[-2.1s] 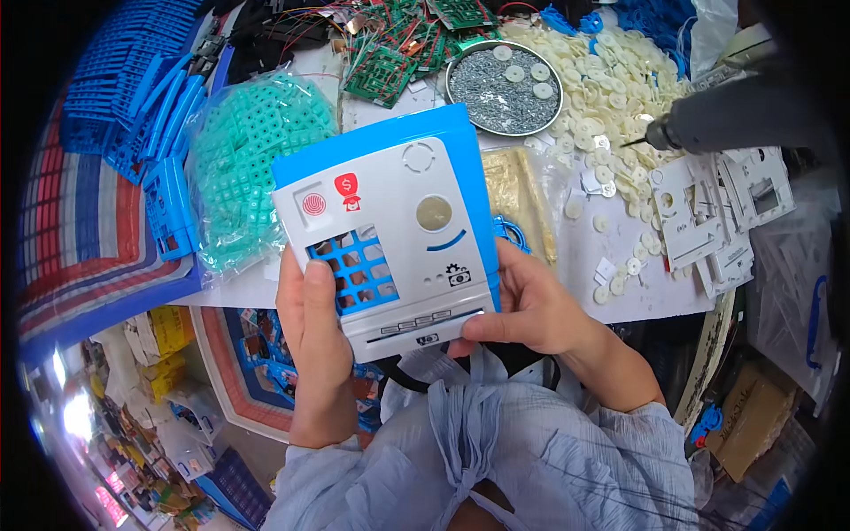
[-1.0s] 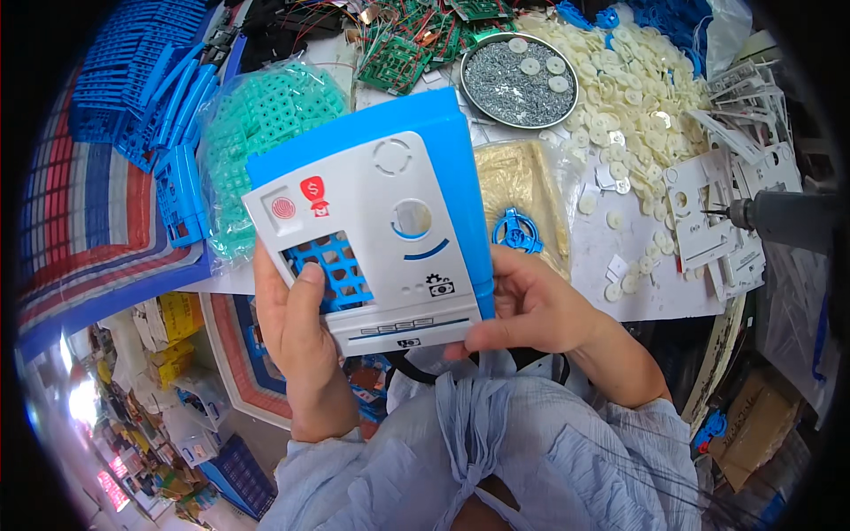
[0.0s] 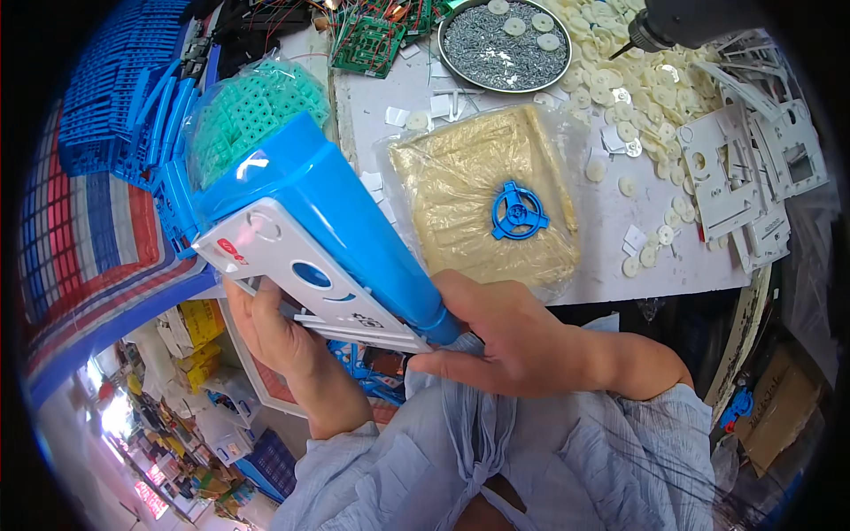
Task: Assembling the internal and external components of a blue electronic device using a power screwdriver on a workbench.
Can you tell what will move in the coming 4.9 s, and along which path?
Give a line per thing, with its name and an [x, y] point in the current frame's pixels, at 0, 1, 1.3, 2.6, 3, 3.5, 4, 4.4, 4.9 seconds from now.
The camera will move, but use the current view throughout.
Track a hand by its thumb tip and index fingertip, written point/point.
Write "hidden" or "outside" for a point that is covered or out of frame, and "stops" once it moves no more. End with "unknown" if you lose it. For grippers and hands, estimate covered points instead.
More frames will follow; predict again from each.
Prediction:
blue plastic housing: [339, 219] [367, 220] [406, 202] [395, 237] [471, 250] [499, 196] [488, 208] [491, 214] [490, 215]
white printed faceplate: [303, 285] [355, 253] [403, 239] [403, 281] [447, 293] [487, 141] [468, 154] [474, 163] [472, 162]
left hand: [258, 278]/[251, 234] [259, 241]/[275, 209] [284, 251]/[314, 206] [247, 262]/[308, 191] [203, 202]/[318, 144] [433, 220]/[433, 170] [430, 201]/[375, 144] [430, 219]/[390, 158] [428, 217]/[388, 156]
right hand: [418, 372]/[414, 307] [447, 338]/[414, 271] [486, 301]/[463, 262] [496, 259]/[462, 205] [529, 278]/[529, 252] [553, 247]/[588, 126] [535, 231]/[536, 154] [536, 242]/[534, 173] [549, 242]/[531, 172]

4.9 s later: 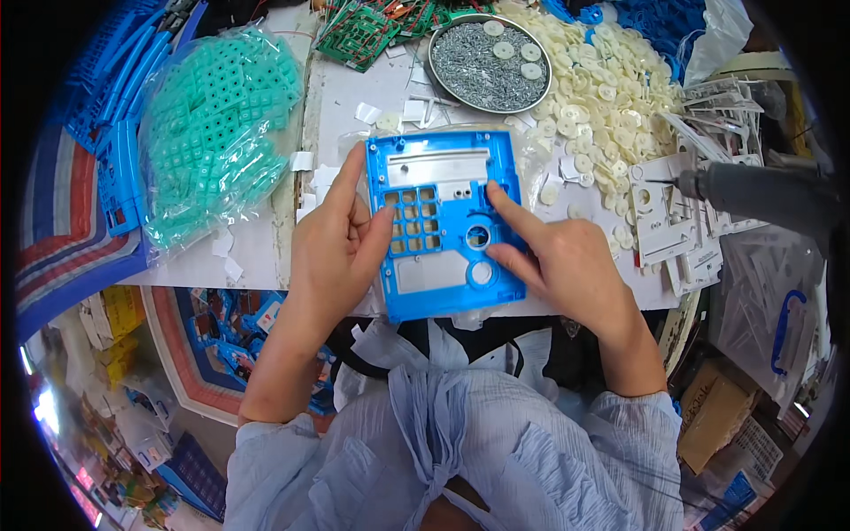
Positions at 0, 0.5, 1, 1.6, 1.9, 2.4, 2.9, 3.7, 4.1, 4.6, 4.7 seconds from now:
blue plastic housing: [448, 224] [435, 214] [432, 215] [560, 135] [558, 134] [466, 196] [453, 219] [443, 213] stops
white printed faceplate: [438, 170] [423, 161] [423, 157] [536, 156] [535, 158] [464, 139] [443, 170] [426, 166] [436, 159] stops
small white plastic disc: hidden hidden hidden hidden hidden hidden hidden hidden hidden [468, 317] [464, 338]
left hand: [385, 218]/[356, 150] [370, 206]/[354, 151] [369, 197]/[368, 147] [443, 284]/[464, 234] [462, 332]/[472, 249] [448, 375]/[457, 311] [431, 296]/[447, 240] [408, 288]/[429, 226] [404, 281]/[436, 225] [466, 318]/[450, 335] [462, 335]/[452, 354]
right hand: [500, 256]/[493, 188] [486, 239]/[485, 179] [498, 243]/[483, 182] [599, 197]/[611, 145] [600, 196]/[614, 142] [525, 245]/[526, 193] [513, 259]/[508, 209] [529, 204]/[522, 169] [550, 136]/[560, 129] [475, 327]/[480, 322] [476, 351]/[477, 346]

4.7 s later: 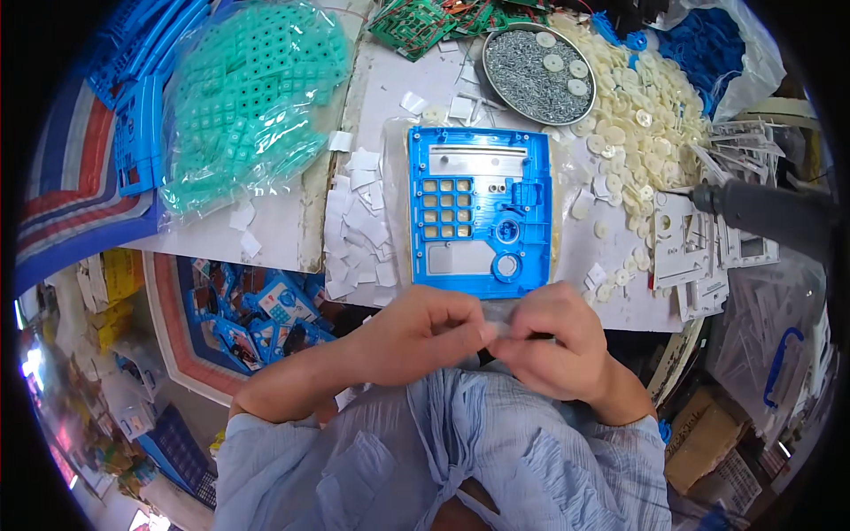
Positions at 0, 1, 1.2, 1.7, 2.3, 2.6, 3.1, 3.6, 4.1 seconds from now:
gray power screwdriver: [773, 215] [773, 215] [773, 215] [773, 215] [773, 215] [773, 215] [773, 215] [773, 215] [761, 246]
small white plastic disc: [489, 340] [479, 304] [505, 314] [541, 256] [533, 253] [510, 234] [510, 235] [510, 235] [502, 235]
left hand: [488, 337]/[474, 354] [474, 327]/[460, 329] [477, 348]/[474, 340] [412, 270]/[432, 243] [435, 274]/[466, 255] [454, 282]/[475, 258] [469, 273]/[497, 242] [468, 273]/[502, 239] [472, 281]/[490, 244]
right hand: [498, 354]/[504, 348] [488, 311]/[493, 302] [508, 306]/[509, 302] [547, 248]/[551, 255] [542, 253]/[552, 253] [520, 236]/[541, 240] [529, 241]/[548, 242] [702, 278]/[712, 269] [808, 275]/[798, 205]

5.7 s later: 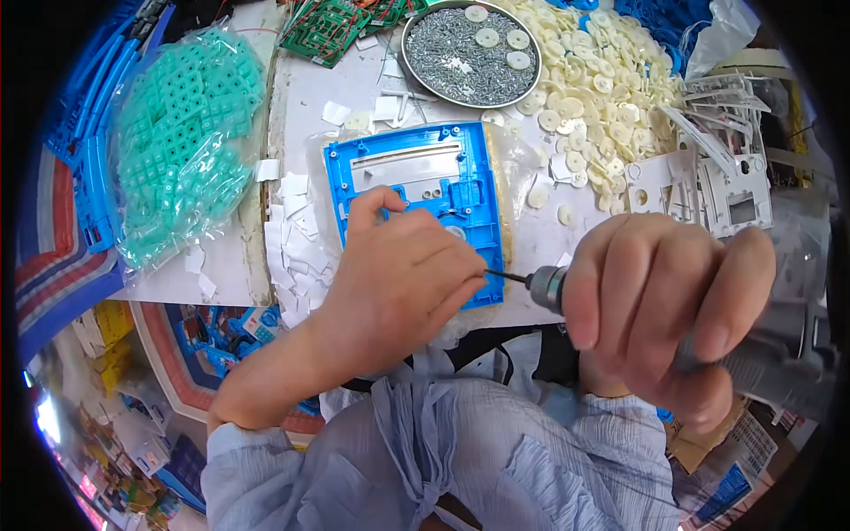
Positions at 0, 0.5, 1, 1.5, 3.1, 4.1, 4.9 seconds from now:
gray power screwdriver: [711, 332] [676, 362] [642, 293] [647, 303] [772, 210] stops
green rubber keypad: hidden hidden hidden hidden [339, 236] [370, 235] [377, 222]
left hand: [467, 283]/[472, 275] [462, 296]/[461, 273] [435, 292]/[436, 260] [436, 284]/[438, 272] [315, 241]/[305, 238] [352, 295]/[371, 270] [342, 281]/[354, 266]
right hand: [694, 433]/[712, 325] [621, 471]/[653, 362] [537, 312]/[562, 241] [510, 316]/[531, 238] [322, 187]/[296, 129] [369, 218]/[339, 187] [437, 334]/[391, 240]

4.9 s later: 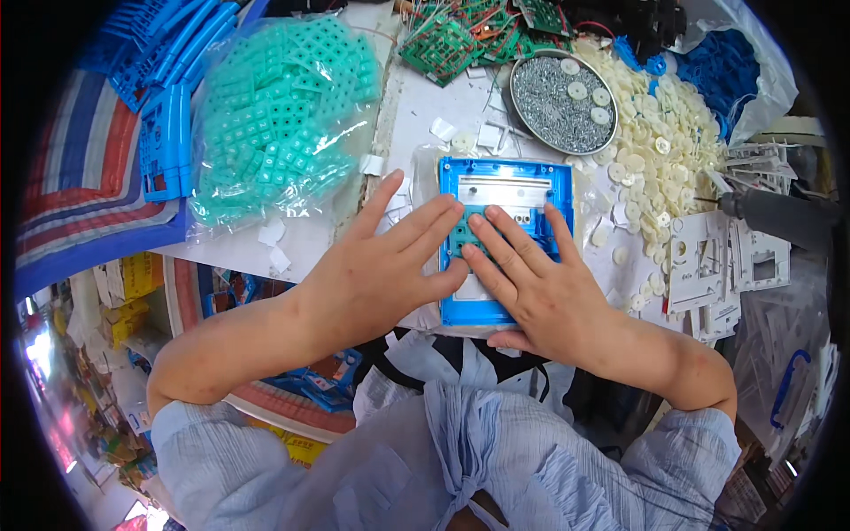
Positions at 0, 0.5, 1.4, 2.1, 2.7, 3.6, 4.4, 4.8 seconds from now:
brown circuit board with wires: hidden [446, 47] [560, 160] [571, 205] [507, 228] [437, 202] [418, 198] [425, 232]
left hand: [424, 279]/[440, 267] [412, 54]/[384, 44] [430, 266]/[428, 237] [461, 322]/[479, 247] [473, 267]/[474, 215] [412, 205]/[420, 154] [379, 198]/[406, 152] [401, 255]/[400, 212]
right hand: [495, 343]/[475, 251] [481, 345]/[460, 257] [616, 165]/[570, 138] [610, 192]/[577, 170] [546, 221]/[522, 200] [570, 240]/[559, 239] [500, 233]/[463, 211] [554, 256]/[509, 235]

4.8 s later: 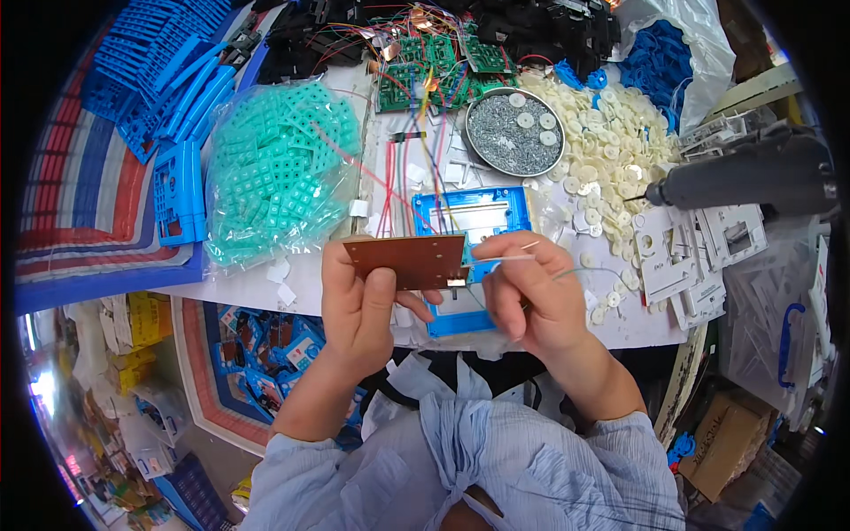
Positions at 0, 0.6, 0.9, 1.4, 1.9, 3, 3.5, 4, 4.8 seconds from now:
gray power screwdriver: [746, 178] [746, 178] [746, 178] [746, 178] [746, 178] [746, 178] [729, 189] [624, 291] [615, 219]
brown circuit board with wires: [408, 260] [505, 381] [469, 274] [466, 262] [455, 257] [451, 259] [453, 256] [453, 256] [461, 258]
left hand: [383, 270]/[381, 239] [463, 382]/[479, 369] [443, 367]/[432, 299] [445, 370]/[450, 314] [442, 338]/[445, 277] [484, 116]/[489, 114] [511, 119]/[499, 122] [474, 303]/[472, 297] [449, 290]/[443, 284]
right hand: [504, 257]/[466, 247] [525, 419]/[515, 361] [485, 259]/[483, 247] [473, 248]/[472, 230] [473, 243]/[473, 202] [463, 349]/[468, 304] [765, 174]/[751, 105] [571, 335]/[584, 266] [504, 224]/[528, 187]

